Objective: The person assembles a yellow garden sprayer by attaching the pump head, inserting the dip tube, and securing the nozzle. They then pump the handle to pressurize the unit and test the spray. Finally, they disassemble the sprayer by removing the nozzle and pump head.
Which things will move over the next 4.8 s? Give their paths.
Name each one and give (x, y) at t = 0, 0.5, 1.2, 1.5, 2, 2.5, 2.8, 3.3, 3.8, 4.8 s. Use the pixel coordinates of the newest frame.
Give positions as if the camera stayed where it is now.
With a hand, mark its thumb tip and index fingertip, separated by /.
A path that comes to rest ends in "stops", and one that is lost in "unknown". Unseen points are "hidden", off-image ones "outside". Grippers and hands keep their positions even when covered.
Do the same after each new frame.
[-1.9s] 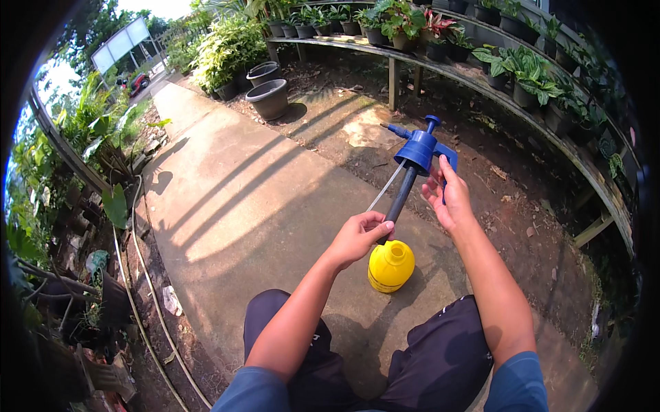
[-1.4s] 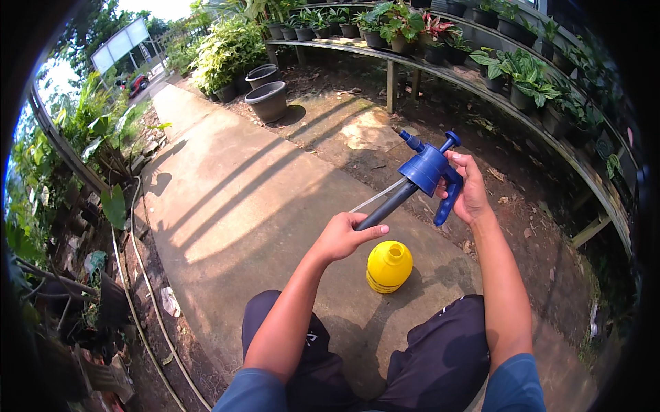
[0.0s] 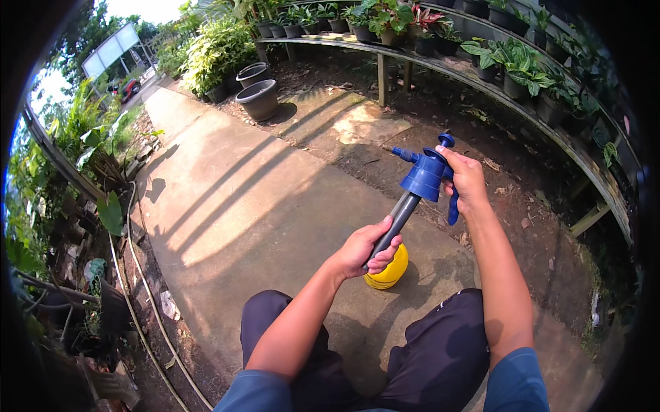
blue sprayer head with dip tube: (427, 176) (431, 176) (439, 179) (440, 181) (453, 177) (482, 174) (468, 172) (462, 176) (446, 193) (426, 281)
black pump cylinder: (392, 229) (398, 216) (402, 222) (387, 230) (378, 230) (316, 200) (335, 178) (344, 240) (366, 236) (357, 240)
metal plunger rod with blue knob: (442, 148) (447, 153) (454, 163) (426, 194) (432, 196) (463, 175) (449, 180) (434, 196) (422, 211) (407, 259)
left hand: (390, 215)/(393, 244) (403, 221)/(389, 218) (403, 229)/(386, 233) (383, 227)/(377, 250) (368, 232)/(357, 255) (315, 215)/(319, 220) (342, 196)/(344, 207) (371, 237)/(343, 237) (372, 229)/(352, 227) (367, 242)/(373, 238)
right hand: (438, 148)/(434, 155) (444, 150)/(442, 162) (450, 157)/(452, 168) (452, 160)/(455, 172) (469, 157)/(470, 169) (502, 165)/(497, 174) (488, 155)/(483, 166) (482, 154)/(476, 164) (455, 161)/(456, 172) (413, 218)/(408, 205)

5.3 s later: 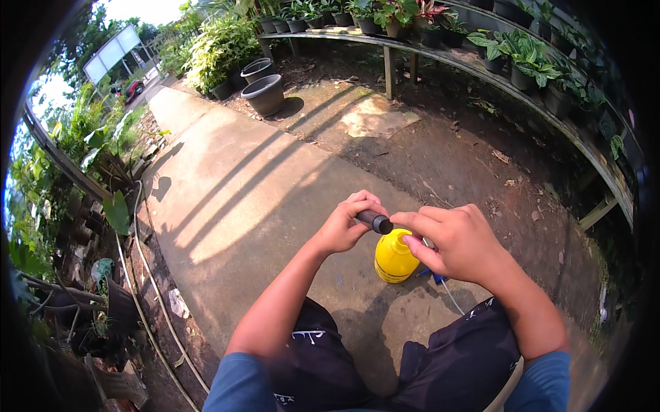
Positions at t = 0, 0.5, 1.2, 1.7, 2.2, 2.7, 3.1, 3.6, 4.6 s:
blue sprayer head with dip tube: (437, 275) (437, 275) (437, 275) (437, 275) (437, 275) (437, 275) (437, 275) (437, 275) (444, 234)
black pump cylinder: (372, 218) (377, 217) (370, 218) (383, 214) (279, 189) (352, 210) (353, 202) (357, 194) (349, 213)
metal plunger rod with blue knob: (424, 239) (424, 239) (424, 239) (424, 239) (424, 239) (424, 239) (424, 239) (424, 239) (453, 197)
left hand: (374, 224)/(383, 217) (372, 215)/(383, 209) (359, 205)/(366, 200) (372, 225)/(367, 223) (296, 200)/(295, 201) (367, 208)/(375, 196) (375, 198)/(379, 189) (362, 206)/(350, 214) (355, 230)/(340, 228)
right hand: (412, 242)/(399, 220) (408, 255)/(410, 239) (395, 266)/(403, 251) (400, 206)/(399, 215) (486, 211)/(466, 199) (416, 260)/(405, 239) (412, 260)/(406, 243) (461, 254)/(454, 237) (440, 217)/(447, 205)

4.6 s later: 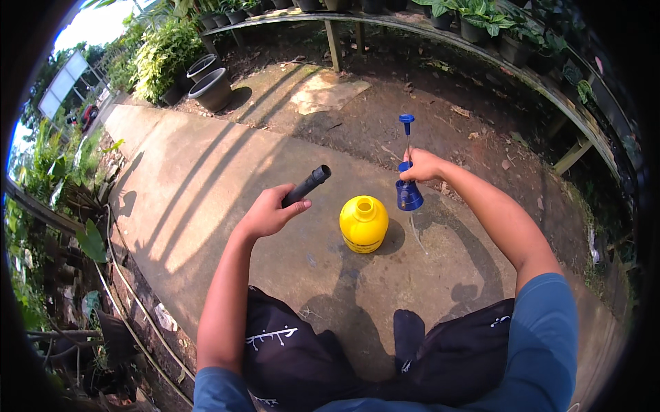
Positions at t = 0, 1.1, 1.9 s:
blue sprayer head with dip tube: (408, 194) (482, 211) (482, 211)
metal plunger rod with blue knob: (407, 152) (398, 109) (370, 123)
left hand: (311, 205)/(296, 206) (336, 192)/(323, 190) (337, 186)/(324, 185)
right hand: (403, 178)/(408, 164) (362, 115)/(360, 117) (362, 109)/(366, 125)

